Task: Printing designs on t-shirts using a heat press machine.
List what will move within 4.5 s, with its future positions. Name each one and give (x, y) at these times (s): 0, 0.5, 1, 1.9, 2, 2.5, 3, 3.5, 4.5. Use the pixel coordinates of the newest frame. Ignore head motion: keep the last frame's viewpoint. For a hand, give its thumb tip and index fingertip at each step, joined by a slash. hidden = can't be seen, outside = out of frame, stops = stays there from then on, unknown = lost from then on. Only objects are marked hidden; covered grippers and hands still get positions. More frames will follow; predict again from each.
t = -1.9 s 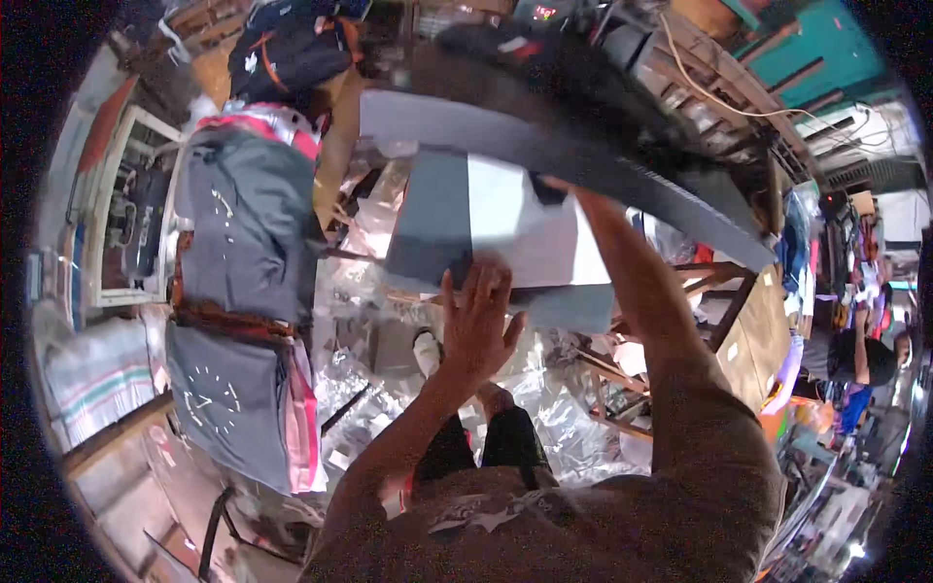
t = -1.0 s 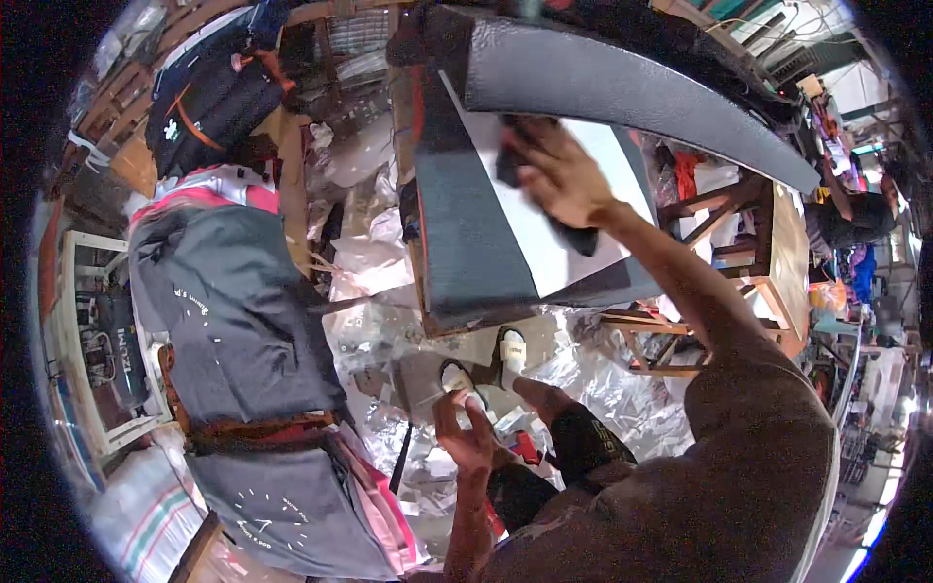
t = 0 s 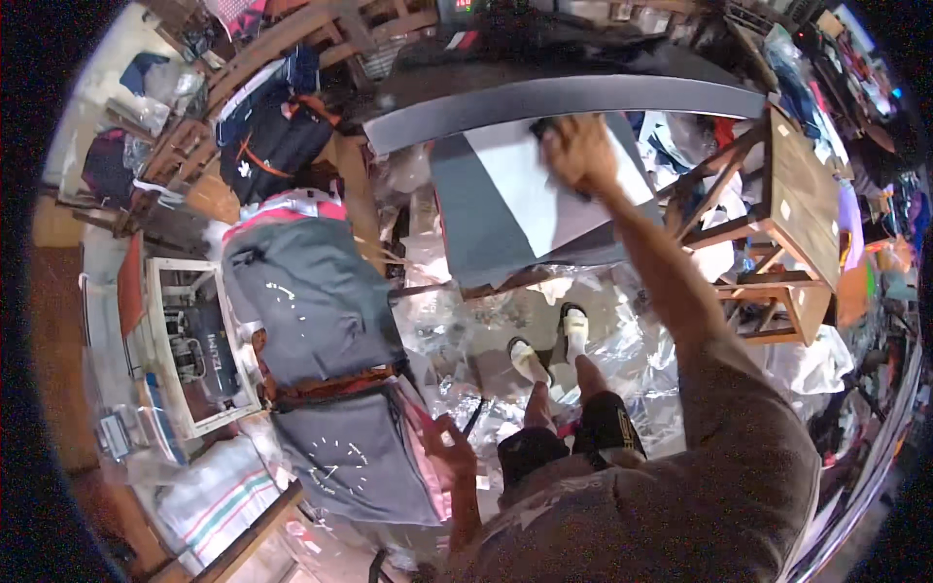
dark wiping rag: (566, 154) (622, 295) (807, 214) stops
white cover sheet: (551, 182) (551, 182) (551, 182) (556, 196) (555, 197) (552, 191) (571, 197) (666, 82) (782, 166)
gray clock-print t-shirt: (488, 219) (488, 219) (488, 219) (488, 219) (488, 219) (488, 219) (488, 219) (488, 219) (527, 209)
left hand: (452, 420)/(450, 416) (473, 331)/(470, 324) (494, 266)/(483, 251) (501, 260)/(451, 228) unknown
right hand: (545, 140)/(554, 118) (640, 255)/(632, 231) (746, 196)/(762, 179) (517, 275)/(516, 252) (518, 273)/(517, 259) (524, 236)/(520, 236) (567, 138)/(558, 131) (720, 46)/(723, 47) (838, 193)/(823, 191)

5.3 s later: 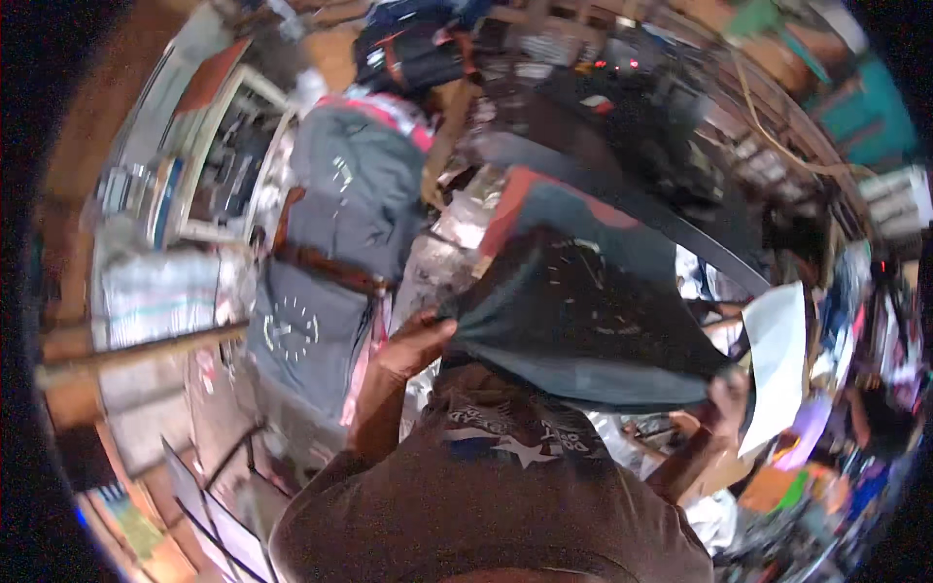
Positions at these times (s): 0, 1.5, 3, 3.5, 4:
gray clock-print t-shirt: (583, 313) (298, 328) (169, 323) (222, 331) (320, 324)
stack of gray and pink shirts: (313, 335) (313, 335) (196, 324) (250, 328) (340, 325)
left hand: (438, 327)/(457, 321) (335, 407)/(346, 409) (163, 374)/(167, 362) (230, 377)/(239, 367) (348, 384)/(356, 387)
right hand: (706, 388)/(708, 377) (369, 282)/(376, 282) (168, 246)/(182, 236) (248, 267)/(261, 247) (370, 291)/(388, 270)

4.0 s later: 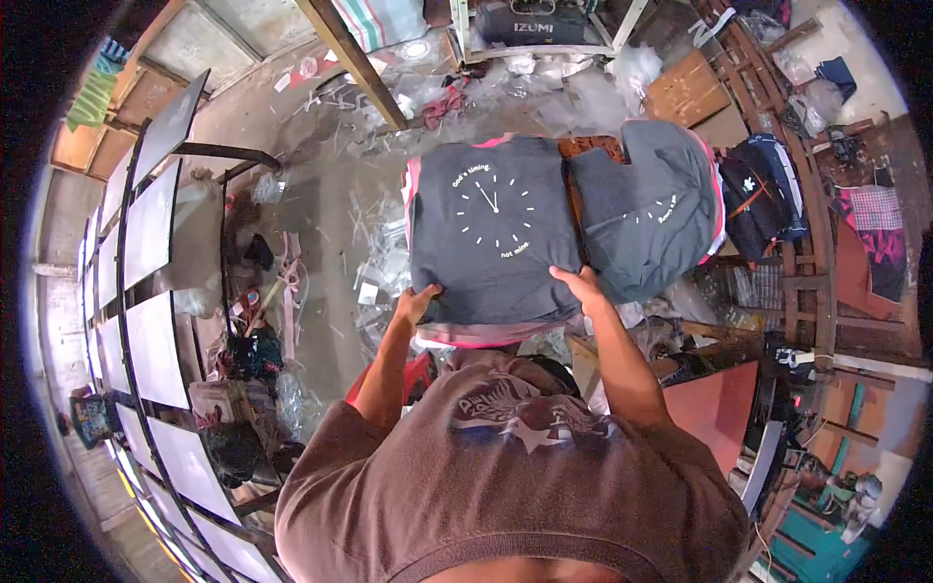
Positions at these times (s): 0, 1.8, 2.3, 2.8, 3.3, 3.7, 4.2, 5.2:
stack of gray and pink shirts: (491, 245) (511, 256) stops
gray clock-print t-shirt: (646, 208) (671, 229) (721, 269) (779, 382) (738, 521) (692, 555) (665, 525) (674, 421)
left hand: (438, 287)/(432, 290) (410, 275)/(394, 278) (647, 197)/(654, 148) (770, 328)/(774, 313) (760, 458)/(771, 442) (752, 463)/(737, 456) (705, 452)/(696, 433) (734, 384)/(742, 379)
right hand: (552, 270)/(568, 269) (654, 272)/(664, 279) (756, 243)/(756, 238) (820, 466)/(813, 468) (730, 567)/(712, 571) (683, 579)/(681, 579) (686, 547)/(679, 548) (719, 452)/(723, 451)

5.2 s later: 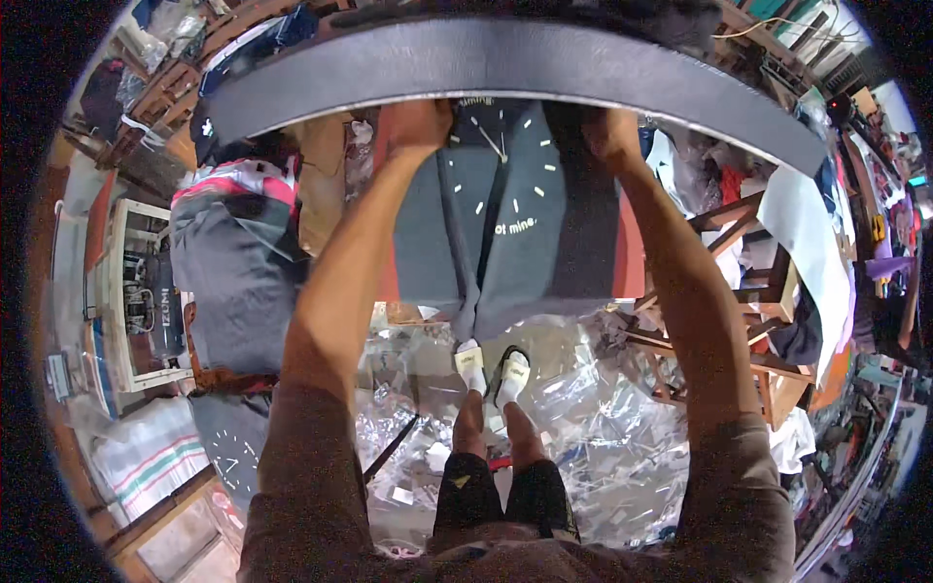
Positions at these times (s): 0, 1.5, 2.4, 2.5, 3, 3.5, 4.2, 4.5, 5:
white cover sheet: (809, 248) (809, 248) (809, 248) (809, 248) (809, 248) (799, 254) (525, 190) stops
left hand: (438, 101)/(434, 86) (391, 304)/(380, 308) (385, 264)/(348, 231) (423, 240)/(386, 190) (408, 326)/(380, 285) (411, 407)/(391, 391) (402, 437)/(388, 427) (410, 436)/(398, 427) (402, 426)/(389, 415)
right hand: (580, 104)/(581, 96) (604, 299)/(624, 300) (616, 244)/(643, 206) (582, 230)/(608, 182) (712, 264)/(763, 216) (747, 224)/(749, 220) (532, 154)/(535, 118) (520, 166)/(535, 125) (454, 279)/(450, 213)

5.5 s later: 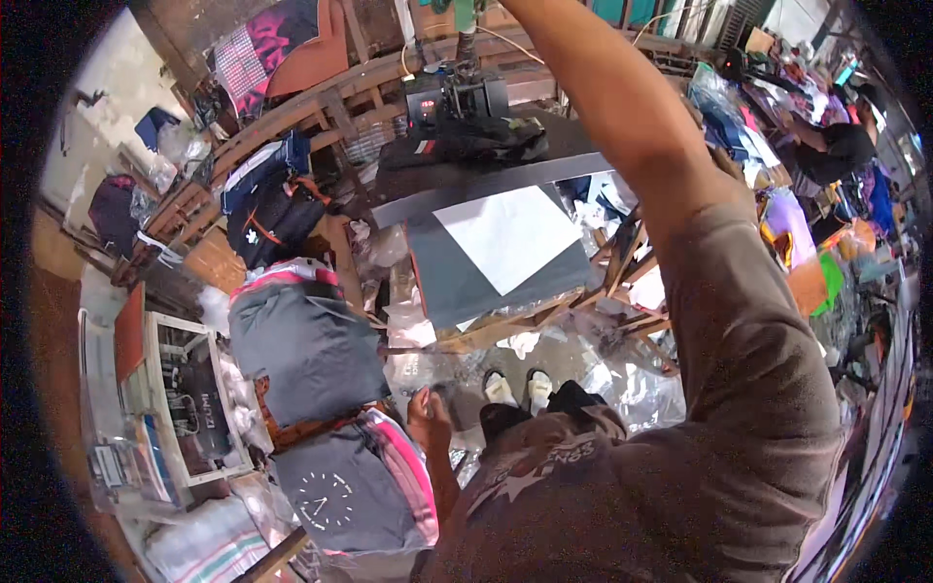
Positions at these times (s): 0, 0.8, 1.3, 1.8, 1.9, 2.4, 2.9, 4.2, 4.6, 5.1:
black heat press lid with lever: (481, 160) (514, 207) (505, 201) (499, 216) (500, 215) (499, 222) stops
black cloth with flag patch: (452, 146) (452, 146) (452, 146) (452, 146) (452, 146) (452, 146) (452, 146) (452, 146) (452, 146) (436, 235)
left hand: (430, 399)/(424, 394) (530, 255)/(523, 238) (525, 284)/(512, 267) (519, 285)/(504, 267) (522, 282)/(506, 264) (520, 278)/(506, 261) (523, 276)/(506, 264) (530, 282)/(511, 263) (505, 253)/(496, 246) (468, 268)/(451, 238)
right hand: outside (496, 289)/(500, 271) (494, 300)/(498, 295) (499, 298)/(505, 293) (500, 297)/(505, 291) (505, 292)/(506, 285) (506, 290)/(512, 288) (511, 292)/(516, 286) (512, 297)/(517, 284) (496, 300)/(507, 275)

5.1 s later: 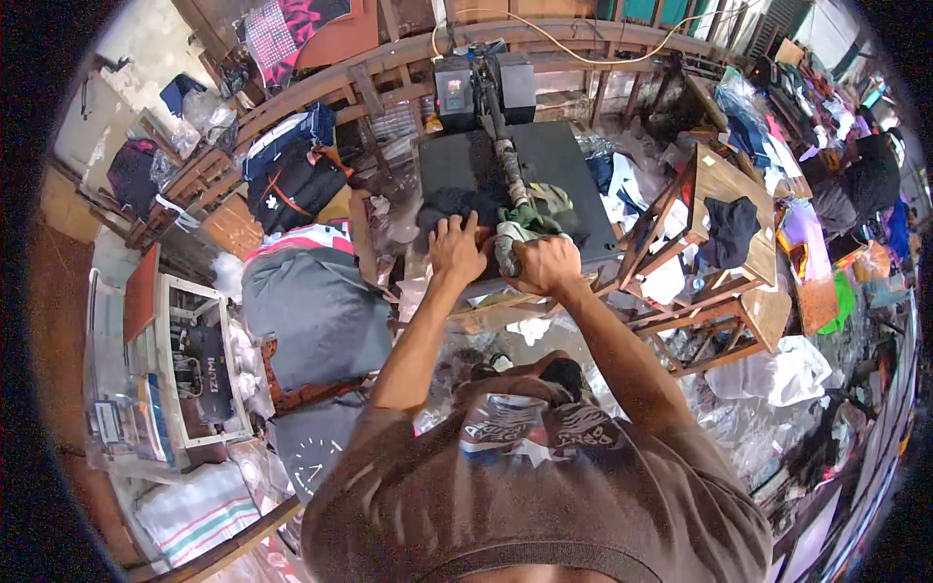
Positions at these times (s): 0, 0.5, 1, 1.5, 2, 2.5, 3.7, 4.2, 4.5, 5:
black cloth with flag patch: (456, 208) (461, 213) (459, 212) (457, 232) stops
left hand: (485, 245)/(470, 214) (484, 264)/(469, 218) (486, 260)/(469, 219) (449, 308)/(445, 317) (455, 400)/(458, 403) (455, 393)/(458, 395) (453, 397)/(456, 398) (453, 395)/(457, 396) (454, 400)/(458, 399) (450, 422)/(456, 422)
right hand: (511, 277)/(523, 253) (509, 273)/(529, 254) (510, 273)/(526, 250) (511, 273)/(523, 252) (510, 271)/(525, 251) (513, 270)/(519, 243) (507, 266)/(519, 236) (525, 252)/(516, 199) (520, 251)/(513, 200) (528, 226)/(512, 163)

